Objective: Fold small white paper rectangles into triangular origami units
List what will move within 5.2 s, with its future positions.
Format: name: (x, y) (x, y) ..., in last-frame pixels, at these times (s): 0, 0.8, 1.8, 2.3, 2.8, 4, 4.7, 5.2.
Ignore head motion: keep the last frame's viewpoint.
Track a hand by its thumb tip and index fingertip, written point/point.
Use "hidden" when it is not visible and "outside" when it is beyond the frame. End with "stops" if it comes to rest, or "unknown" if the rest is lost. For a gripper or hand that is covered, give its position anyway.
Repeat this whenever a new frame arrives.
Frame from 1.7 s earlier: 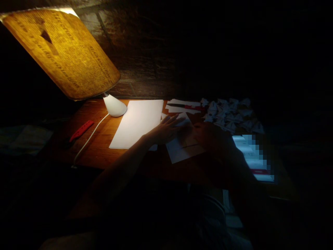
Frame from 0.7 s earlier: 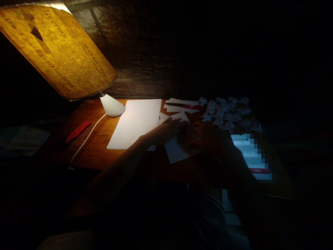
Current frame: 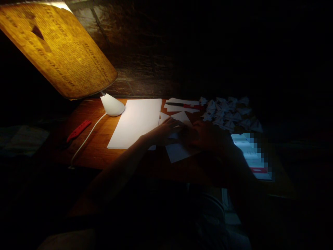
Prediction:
creased white paper sheet: (178, 132) (178, 132) (176, 130) (175, 127) (175, 126) (178, 124) (176, 124) (174, 126)
left hand: (180, 142)/(184, 133) (181, 143)/(187, 131) (174, 131)/(182, 125) (175, 130)/(179, 123) (175, 130)/(180, 121) (176, 131)/(180, 133) (166, 133)/(172, 133) (162, 134)/(168, 126)
right hand: (190, 141)/(192, 130) (189, 131)/(193, 131) (191, 130)/(188, 128) (190, 125)/(186, 119) (189, 125)/(187, 118) (184, 128)/(188, 117) (189, 126)/(187, 110) (192, 126)/(187, 111)

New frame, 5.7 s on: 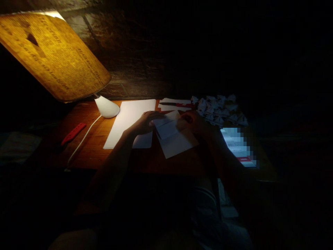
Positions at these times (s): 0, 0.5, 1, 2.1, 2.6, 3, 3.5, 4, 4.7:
creased white paper sheet: (168, 126) (169, 119) (172, 118) (174, 116) (172, 117) (173, 121) (167, 150) (172, 136) (169, 127)
left hand: (155, 124)/(165, 117) (157, 116)/(160, 119) (155, 115)/(161, 114) (158, 118)/(159, 112) (159, 115)/(159, 113) (154, 112)/(153, 113) (166, 127)/(166, 124) (157, 120)/(160, 117) (172, 137)/(178, 124)
right hand: (182, 124)/(179, 119) (178, 119)/(180, 110) (178, 118)/(183, 98) (186, 113)/(186, 109) (186, 114)/(195, 99) unknown

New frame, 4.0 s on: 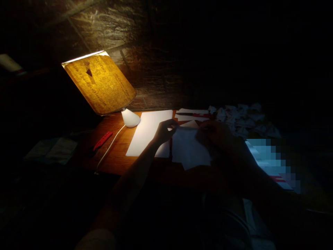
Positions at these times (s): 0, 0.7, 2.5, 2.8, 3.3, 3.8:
creased white paper sheet: (190, 147) (187, 137) (186, 140) (187, 141) (186, 140) hidden
left hand: (176, 130)/(178, 127) (191, 147)/(196, 135) (189, 144)/(180, 132) (187, 145)/(188, 128) (186, 139)/(190, 124) (175, 122)/(174, 111)

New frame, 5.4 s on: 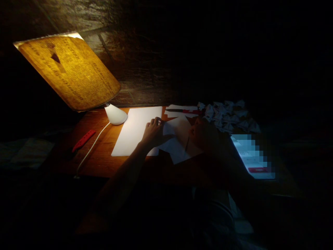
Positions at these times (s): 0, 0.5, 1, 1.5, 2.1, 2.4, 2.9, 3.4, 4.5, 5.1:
creased white paper sheet: (177, 138) (177, 138) (171, 143) (175, 146) (177, 149) (175, 149) stops
red-handled knife: (184, 111) (184, 111) (184, 111) (185, 111) (199, 157) (197, 160) (201, 158) (203, 155) (201, 143) (193, 139)
left hand: (173, 135)/(167, 123) (173, 136)/(173, 121) (171, 134)/(180, 133) (175, 142)/(187, 142) (172, 141)/(183, 140) (172, 142)/(184, 140) (177, 155)/(188, 143) (177, 155)/(189, 143) (177, 155)/(188, 143) (178, 155)/(187, 139)
right hand: (192, 129)/(193, 129) (188, 130)/(190, 127) (191, 120)/(190, 121) (188, 112)/(191, 111) (223, 175)/(217, 160) (220, 179)/(213, 169) (207, 162)/(204, 158) (210, 159)/(204, 156) (209, 147)/(204, 146) (201, 144)/(197, 143)

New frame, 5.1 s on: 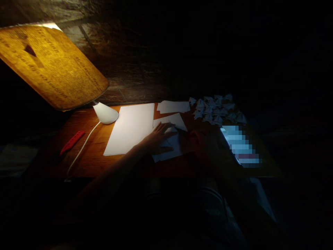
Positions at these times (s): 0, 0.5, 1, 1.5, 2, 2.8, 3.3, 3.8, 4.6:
creased white paper sheet: (168, 144) (168, 143) (170, 141) (169, 141) (168, 141) (167, 140) (168, 140) (168, 139) (172, 138)
red-handled knife: (186, 133) (184, 132) (190, 128) (191, 134) (190, 138) (181, 130) (186, 127) (188, 127) (204, 111)
narrow white paper strip: hidden hidden hidden hidden hidden hidden hidden (162, 123) (177, 107)
left hand: (172, 149)/(180, 133) (170, 142)/(173, 130) (171, 143)/(173, 131) (168, 132)/(170, 128) (166, 129)/(168, 128) (167, 137)/(169, 131) (161, 133)/(169, 126) (167, 135)/(169, 125) (175, 103)/(176, 100)
right hand: (193, 137)/(189, 136) (190, 137)/(187, 136) (198, 136)/(196, 135) (202, 142)/(198, 141) (195, 142)/(192, 142) (185, 133)/(182, 132) (187, 132)/(189, 133) (190, 132)/(189, 132) (204, 125)/(201, 123)

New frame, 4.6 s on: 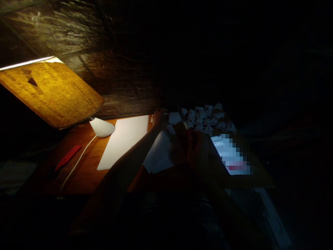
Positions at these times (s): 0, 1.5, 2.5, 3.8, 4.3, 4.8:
creased white paper sheet: (162, 150) (154, 147) (151, 148) (150, 129) (154, 128) (151, 121)
red-handled knife: (186, 126) (167, 113) (164, 117) stops
narrow white paper strip: (170, 118) (162, 117) hidden hidden hidden hidden
left hand: (168, 115)/(169, 112) (151, 130)/(152, 126) (154, 138)/(151, 131) (142, 127)/(144, 126) (147, 126)/(144, 124) (144, 122)/(144, 125)
right hand: (191, 136)/(190, 135) (173, 113)/(175, 114) (159, 132)/(165, 133) unknown

